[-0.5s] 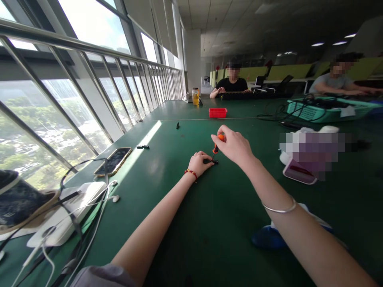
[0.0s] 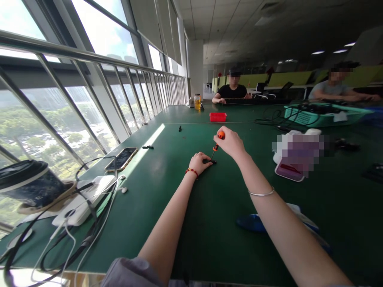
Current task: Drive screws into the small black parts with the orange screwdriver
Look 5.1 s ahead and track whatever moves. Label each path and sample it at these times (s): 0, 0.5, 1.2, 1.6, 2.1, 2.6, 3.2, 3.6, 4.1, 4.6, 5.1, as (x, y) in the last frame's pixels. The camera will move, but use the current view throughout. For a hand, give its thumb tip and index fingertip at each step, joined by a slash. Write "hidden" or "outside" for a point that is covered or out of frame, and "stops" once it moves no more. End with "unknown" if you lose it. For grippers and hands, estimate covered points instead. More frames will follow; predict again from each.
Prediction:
right hand: (215, 137)/(217, 137) (213, 134)/(218, 139) (211, 138)/(215, 137) (210, 137)/(216, 136) (210, 137)/(215, 140) (212, 138)/(216, 137) (208, 136)/(215, 140) (209, 138)/(215, 135) (209, 138)/(215, 135) (205, 140)/(213, 138) (212, 137)/(217, 140)

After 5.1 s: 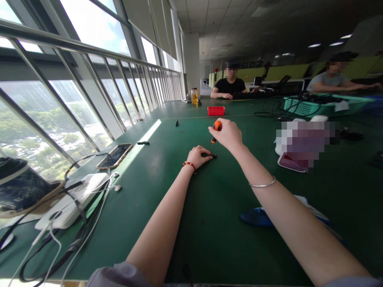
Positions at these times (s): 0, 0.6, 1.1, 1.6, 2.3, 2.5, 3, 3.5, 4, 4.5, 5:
orange and black screwdriver: (215, 136) (222, 135) (222, 134) (223, 134) (223, 136) (225, 137) (224, 136) (222, 135) (222, 134) (218, 152) (217, 152)
right hand: (210, 128)/(216, 131) (219, 127)/(223, 129) (220, 128)/(223, 127) (220, 125)/(224, 128) (220, 128)/(223, 127) (220, 120)/(225, 132) (222, 126)/(224, 129) (215, 134)/(218, 138) (220, 140)/(218, 139) (218, 158)/(217, 157) (217, 158)/(217, 157)

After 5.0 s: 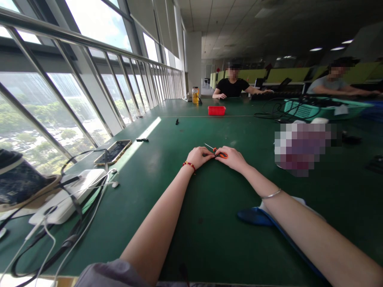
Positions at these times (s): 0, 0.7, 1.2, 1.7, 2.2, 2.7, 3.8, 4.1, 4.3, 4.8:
orange and black screwdriver: (217, 151) (218, 152) (218, 152) (218, 151) (221, 147) (231, 139) (222, 144) stops
right hand: (216, 158)/(216, 157) (217, 158)/(216, 156) (217, 158)/(216, 156) (217, 155)/(216, 156) (219, 155)/(217, 149) (230, 132)/(232, 139) (216, 141)/(219, 140) (212, 142)/(218, 138) stops

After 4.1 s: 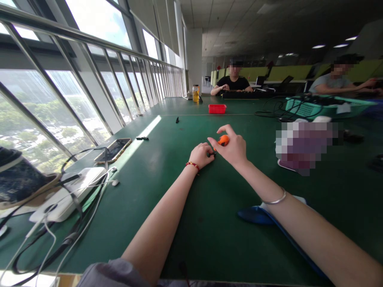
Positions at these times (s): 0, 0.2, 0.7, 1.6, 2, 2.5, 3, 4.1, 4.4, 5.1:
orange and black screwdriver: (221, 143) (220, 141) (221, 142) (221, 140) (222, 141) (220, 148) (222, 149) (234, 141) (233, 142) (229, 144)
small black plastic part: (211, 154) (210, 154) (210, 154) (211, 154) (210, 153) (210, 153) (211, 152) (212, 155) (212, 154) (144, 153)
left hand: (212, 156)/(211, 156) (212, 156)/(211, 156) (212, 156)/(211, 156) (212, 156)/(211, 157) (212, 156)/(211, 156) (212, 156)/(212, 155) (211, 155)/(213, 152) (214, 159)/(213, 158) (214, 158)/(214, 158) (147, 153)/(144, 154)
right hand: (212, 140)/(218, 136) (214, 141)/(217, 134) (214, 141)/(217, 135) (214, 137)/(218, 136) (213, 137)/(217, 140) (216, 155)/(215, 150) (219, 152)/(217, 150) (230, 144)/(228, 142) (229, 145)/(227, 144) (226, 148)/(223, 146)

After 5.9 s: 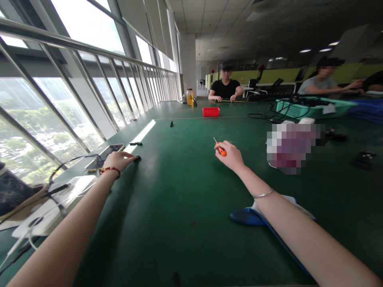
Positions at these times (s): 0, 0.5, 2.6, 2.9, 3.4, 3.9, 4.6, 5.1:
orange and black screwdriver: (220, 149) (220, 149) hidden (217, 137) (217, 139) (215, 139) stops
small black plastic part: (137, 159) (137, 159) (202, 158) stops
left hand: (136, 158)/(132, 158) (137, 157)/(132, 157) (202, 160)/(203, 159) stops

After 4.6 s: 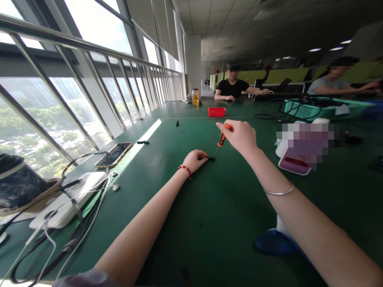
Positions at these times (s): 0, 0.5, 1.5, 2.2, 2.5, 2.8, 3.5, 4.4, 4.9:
right hand: (219, 126)/(226, 134) (219, 129)/(223, 133) (219, 131)/(220, 129) (220, 131)/(219, 127) (220, 127)/(222, 133) (219, 129)/(220, 128) (220, 131)/(219, 127) (216, 131)/(221, 131) (217, 133)/(221, 133)

